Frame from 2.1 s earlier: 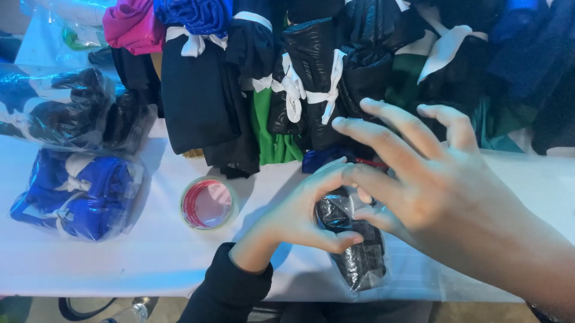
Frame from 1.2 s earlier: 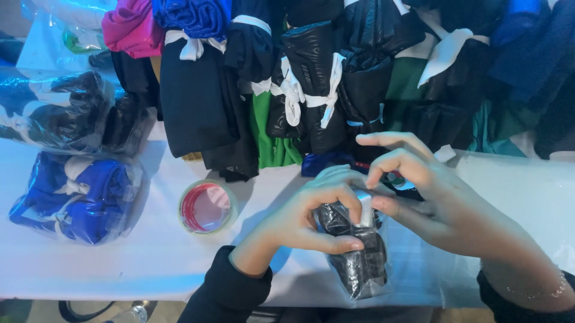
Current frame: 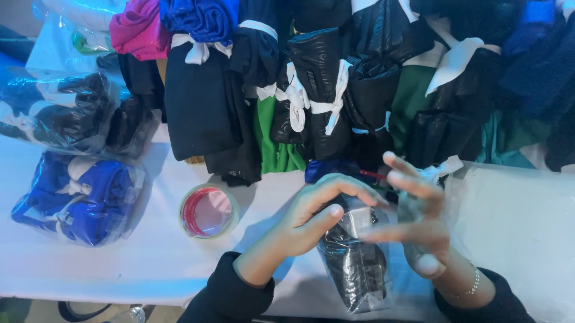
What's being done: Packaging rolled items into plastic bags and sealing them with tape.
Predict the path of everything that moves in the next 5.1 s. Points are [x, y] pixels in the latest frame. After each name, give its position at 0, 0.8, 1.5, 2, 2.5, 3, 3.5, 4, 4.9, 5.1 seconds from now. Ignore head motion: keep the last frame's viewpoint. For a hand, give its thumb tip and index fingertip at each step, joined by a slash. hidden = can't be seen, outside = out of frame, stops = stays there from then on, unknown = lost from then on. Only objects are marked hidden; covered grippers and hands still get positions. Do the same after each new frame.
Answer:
clear plastic bag of black fabric rolls: [353, 251] [361, 258] [366, 259] [384, 240] [455, 211] [385, 228] [356, 212] [367, 215] stops
left hand: [342, 204]/[372, 202] [339, 276]/[361, 253] [340, 273]/[353, 254] [322, 192]/[326, 181] [366, 204]/[347, 146] [319, 202]/[316, 180] [345, 217]/[341, 215] [356, 231]/[369, 223] [367, 248]/[367, 237] [367, 240]/[371, 234]
right hand: [433, 264]/[367, 243] [398, 245]/[354, 202] [399, 235]/[360, 206] [427, 205]/[393, 192] [496, 171]/[447, 160] [445, 155]/[375, 168] [393, 246]/[376, 191] [384, 224]/[384, 212] [390, 226]/[383, 220] [394, 224]/[387, 216]

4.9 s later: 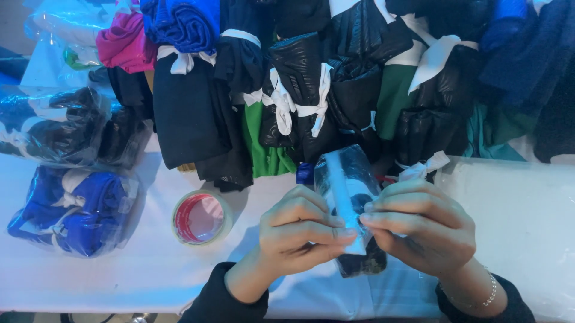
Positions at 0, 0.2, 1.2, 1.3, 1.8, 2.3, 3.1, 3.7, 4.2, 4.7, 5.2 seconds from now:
left hand: [349, 245]/[348, 234] [350, 237]/[352, 231] [339, 240]/[349, 247] [338, 238]/[350, 246] [338, 222]/[361, 232] [341, 227]/[350, 228] [336, 226]/[355, 229] [351, 227]/[361, 230] [349, 218]/[362, 235] [340, 240]/[356, 234] [342, 242]/[352, 248]
right hand: [373, 222]/[365, 217] [376, 221]/[369, 213] [379, 240]/[370, 233] [380, 238]/[371, 233] [382, 226]/[372, 225] [377, 219]/[370, 225] [381, 232]/[373, 230] [383, 235]/[376, 232] [382, 232]/[376, 232] [374, 225]/[364, 225] [365, 256]/[363, 243]

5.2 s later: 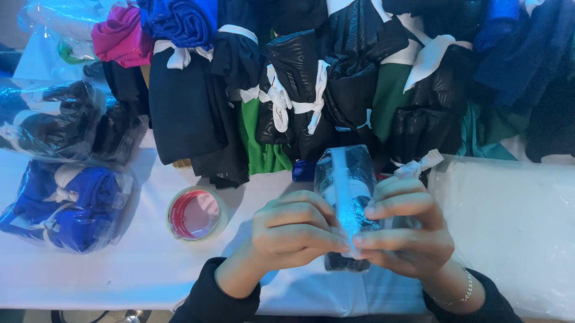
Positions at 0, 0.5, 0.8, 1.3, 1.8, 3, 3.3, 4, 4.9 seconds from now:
left hand: [338, 237]/[348, 243] [342, 242]/[357, 238] [341, 237]/[359, 242] [348, 246]/[352, 246] [337, 233]/[351, 246] [351, 242]/[350, 241] [342, 242]/[352, 241] [343, 236]/[358, 235] [340, 226]/[358, 227]
right hand: [360, 251]/[358, 239] [376, 241]/[372, 237] [373, 244]/[366, 240] [380, 230]/[371, 221] [376, 234]/[368, 227] [383, 227]/[369, 224] [387, 230]/[369, 229] [376, 222]/[369, 221] [374, 225]/[375, 221]

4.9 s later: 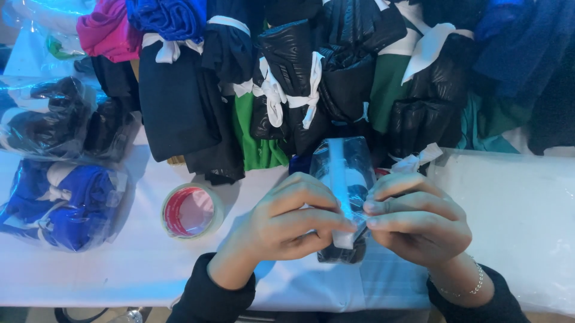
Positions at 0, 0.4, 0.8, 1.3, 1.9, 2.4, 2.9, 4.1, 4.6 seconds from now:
clear plastic bag of black fabric rolls: [342, 200] [344, 201] [343, 204] [341, 202] [335, 199] [321, 192] [313, 214] [350, 209] [353, 208]
left hand: [335, 225]/[353, 226] [335, 225]/[350, 232] [336, 235]/[348, 239] [333, 221]/[347, 230] [331, 217]/[323, 186] [288, 208]/[319, 173] [243, 183]/[292, 151] [334, 228]/[348, 192] [343, 219]/[347, 214]
right hand: [370, 223]/[371, 219] [363, 220]/[361, 212] [363, 227]/[359, 222] [377, 222]/[360, 229] [368, 230]/[340, 219] [364, 174]/[364, 127] [350, 214]/[366, 138] [367, 211]/[366, 197] [361, 222]/[363, 211]

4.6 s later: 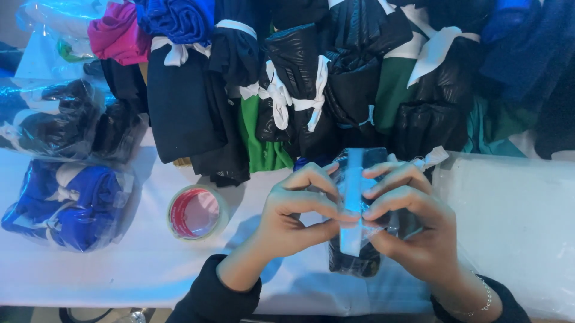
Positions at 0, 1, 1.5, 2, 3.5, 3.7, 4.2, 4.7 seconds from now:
clear plastic bag of black fabric rolls: [358, 212] [372, 208] [367, 207] [370, 209] [370, 212] [367, 213] [365, 211] [363, 212]
left hand: [348, 222]/[352, 217] [370, 201]/[378, 207] [361, 203]/[373, 203] [357, 198]/[377, 213] [377, 216]/[391, 169] [372, 227]/[388, 172] [367, 224]/[368, 192] [363, 220]/[366, 190]
right hand: [366, 225]/[367, 215] [390, 203]/[387, 200] [394, 207]/[387, 201] [397, 209]/[389, 213] [381, 216]/[417, 188] [379, 218]/[414, 195] [374, 218]/[408, 183] [368, 222]/[375, 183]

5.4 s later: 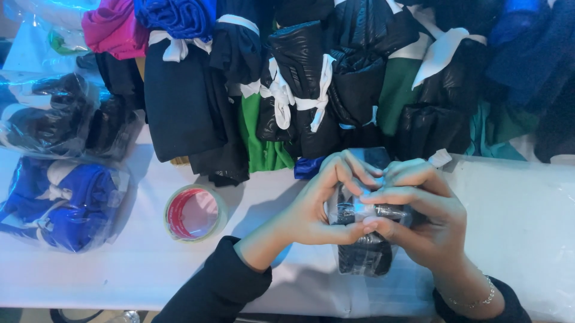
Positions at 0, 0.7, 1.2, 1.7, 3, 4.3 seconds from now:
clear plastic bag of black fabric rolls: [367, 214] [363, 215] [362, 218] [367, 163] [361, 209] [351, 209]
roll of clear tape with red core: [194, 214] [194, 214] [194, 214] [194, 214] [199, 207] [176, 228]
left hand: [369, 223]/[360, 197] [362, 233]/[356, 191] [366, 234]/[357, 196] [350, 232]/[372, 189] [268, 207]/[284, 181] [347, 200]/[339, 174]
right hand: [371, 222]/[370, 196] [378, 237]/[374, 186] [373, 225]/[376, 189] [279, 210]/[272, 199] [211, 200]/[217, 206] [404, 220]/[417, 204]

